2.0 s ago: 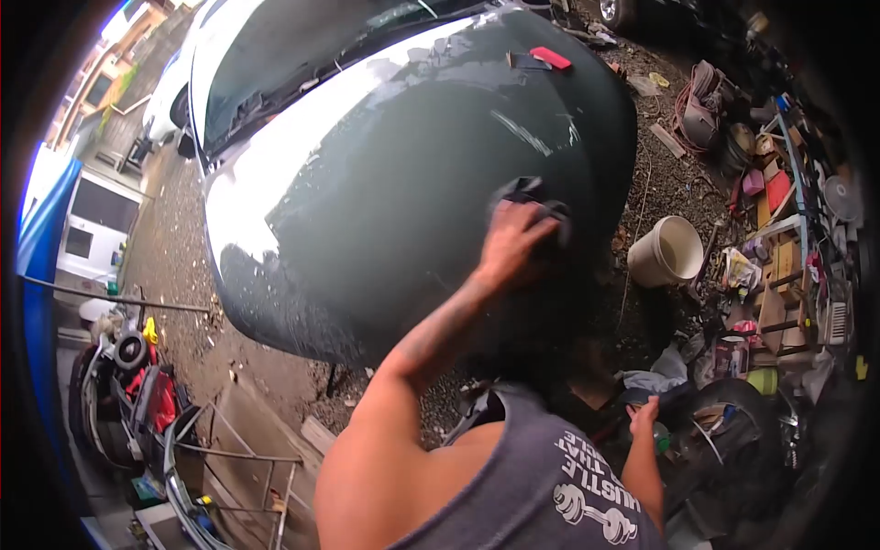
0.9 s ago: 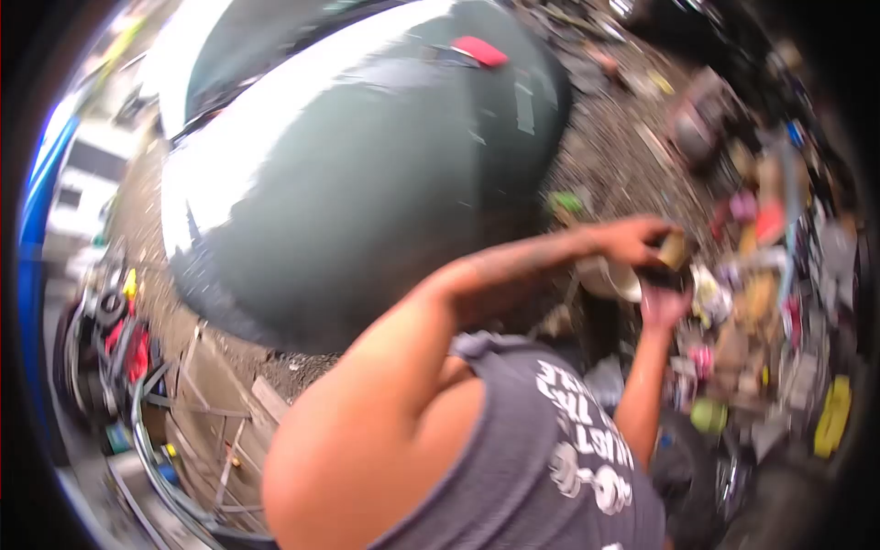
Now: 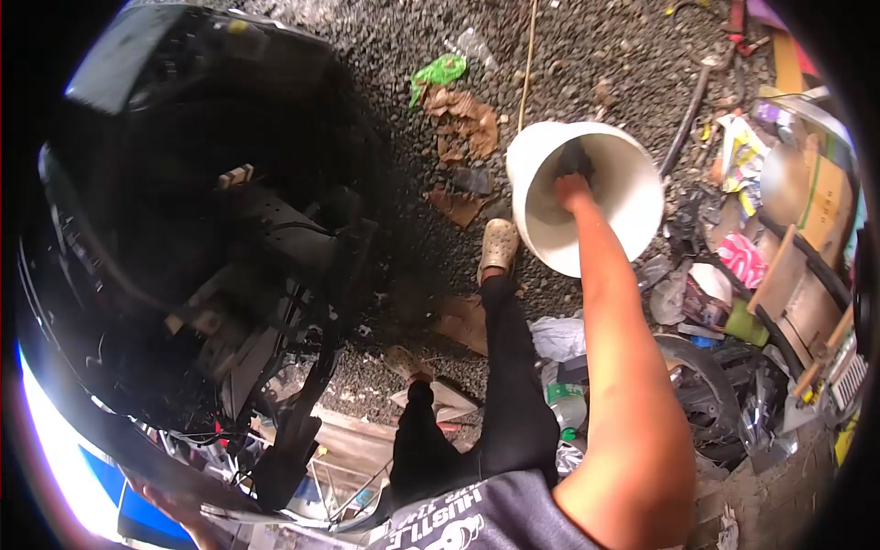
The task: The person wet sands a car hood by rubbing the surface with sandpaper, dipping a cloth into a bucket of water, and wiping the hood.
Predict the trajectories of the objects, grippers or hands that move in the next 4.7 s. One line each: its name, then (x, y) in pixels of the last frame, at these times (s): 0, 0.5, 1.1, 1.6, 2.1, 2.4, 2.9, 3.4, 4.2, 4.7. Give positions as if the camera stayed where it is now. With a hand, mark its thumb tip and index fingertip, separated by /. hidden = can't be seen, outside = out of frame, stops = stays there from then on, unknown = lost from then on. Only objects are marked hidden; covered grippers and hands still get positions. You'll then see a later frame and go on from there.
dark gray cloth: hidden hidden outside (136, 476) (134, 480) (119, 445) (115, 431) stops
black sandpaper piece: (573, 161) (563, 218) hidden (116, 512) (150, 487) (168, 491) (142, 470) (166, 481) (126, 450) (101, 419)
left hand: (166, 486)/(144, 470) (166, 471)/(155, 460) outside (246, 549)/outside (149, 482)/(134, 485) (111, 433)/(97, 421) (170, 467)/(153, 456) (169, 465)/(153, 459) (151, 447)/(136, 440) (152, 449)/(136, 441)
right hand: (560, 181)/(562, 183) (558, 203)/(545, 205) unknown

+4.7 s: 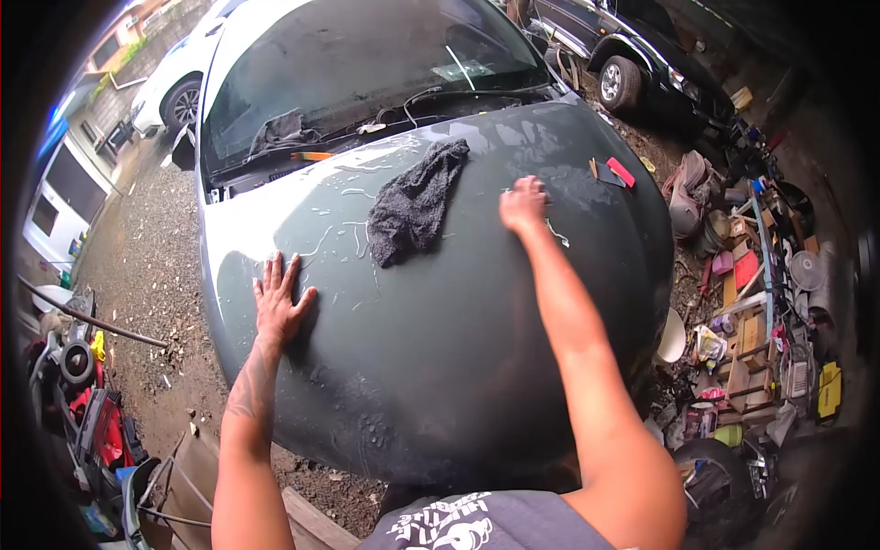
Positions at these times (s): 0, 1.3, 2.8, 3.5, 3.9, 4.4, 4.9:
black sandpaper piece: (523, 195) (520, 202) (520, 202) (520, 202) (520, 202) (506, 190) (479, 208)
left hand: (315, 292)/(295, 256) (319, 268)/(311, 234) (304, 511)/(285, 485) (363, 334)/(335, 293) (378, 295)/(348, 259) (368, 303)/(333, 278) unknown
right hand: (505, 192)/(521, 178) outside unknown

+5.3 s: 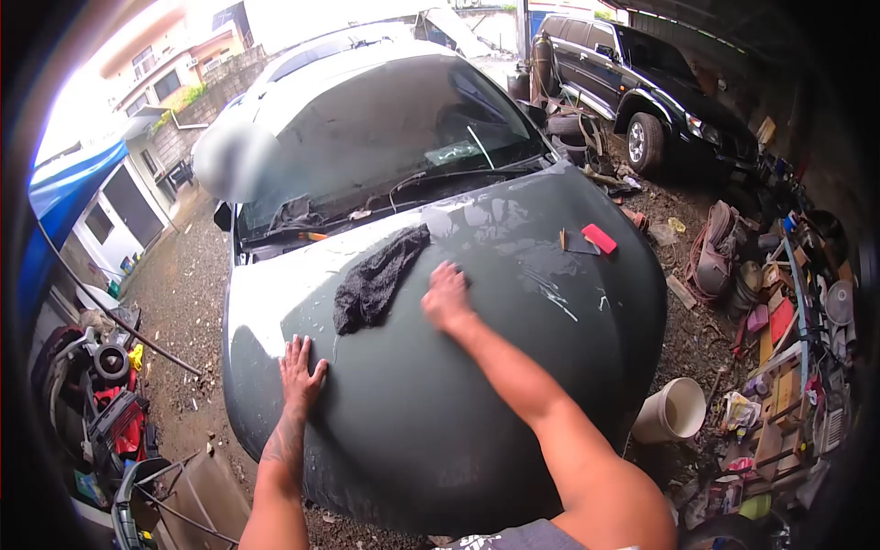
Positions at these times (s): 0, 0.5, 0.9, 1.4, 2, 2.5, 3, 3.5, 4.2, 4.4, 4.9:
black sandpaper piece: (448, 279) (430, 285) (431, 285) (486, 250) (417, 288) (474, 253) (477, 262) (403, 323) (441, 281) (434, 293) (475, 258)
right hand: (429, 295)/(439, 268) (417, 294)/(423, 266) (414, 299)/(421, 271) (430, 265)/(443, 243) (401, 304)/(408, 277) (454, 257)/(475, 237) (456, 267)/(476, 246) (399, 334)/(399, 302) (425, 292)/(437, 264) (420, 308)/(425, 279) (459, 262)/(475, 244)

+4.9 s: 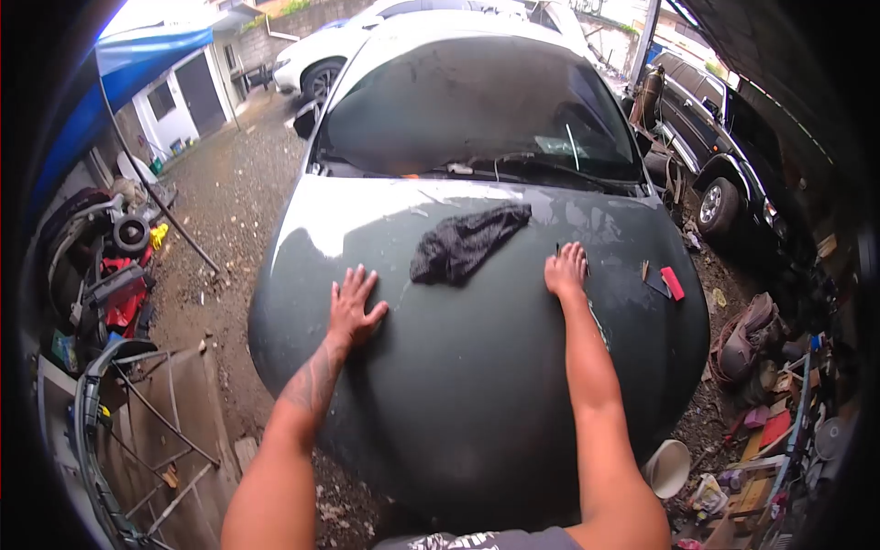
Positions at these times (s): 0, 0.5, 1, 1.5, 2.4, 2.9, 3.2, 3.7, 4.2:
black sandpaper piece: (565, 256) (496, 278) (506, 269) (570, 253) hidden hidden (594, 261) (499, 265) (524, 266)
right hand: (552, 254)/(569, 243) (504, 279)/(521, 257) (499, 272)/(516, 251) (540, 254)/(561, 240) (573, 246)/(592, 239) (514, 279)/(529, 262) (579, 251)/(601, 245) (478, 276)/(496, 251) (506, 276)/(520, 252)

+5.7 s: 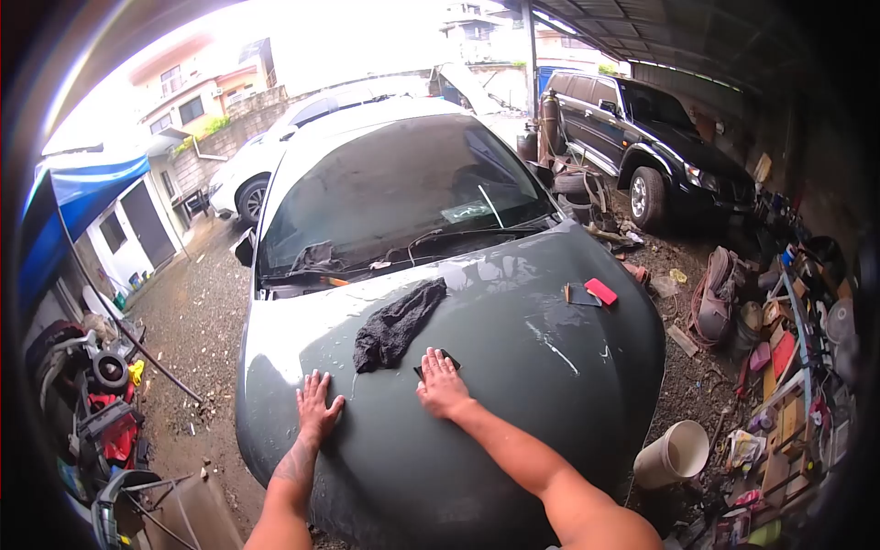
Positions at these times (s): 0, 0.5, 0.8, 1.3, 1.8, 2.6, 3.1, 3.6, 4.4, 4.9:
black sandpaper piece: (437, 364) (472, 339) (436, 360) (444, 354) (510, 310) (497, 308) (459, 331) (416, 361) (459, 350) (410, 373)
right hand: (433, 373)/(440, 349) (457, 350)/(470, 325) (436, 370)/(441, 340) (433, 373)/(437, 345) (491, 315)/(504, 299) (480, 313)/(496, 296) (441, 337)/(460, 316) (405, 373)/(415, 347) (439, 360)/(452, 336) (400, 395)/(402, 365)

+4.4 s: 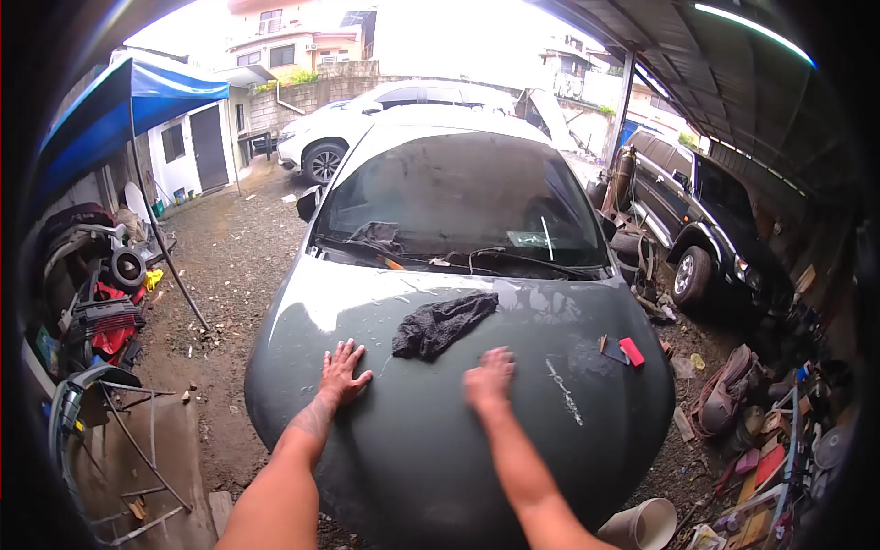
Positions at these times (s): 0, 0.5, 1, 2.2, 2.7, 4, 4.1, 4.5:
black sandpaper piece: (494, 364) (442, 371) (455, 366) (448, 383) (534, 378) (553, 419) (446, 445) (466, 434)
right hand: (473, 368)/(491, 350) (426, 388)/(438, 361) (437, 381)/(446, 357) (434, 397)/(443, 373) (514, 380)/(530, 362) (536, 417)/(558, 402) (446, 450)/(463, 423) (442, 446)/(461, 419)

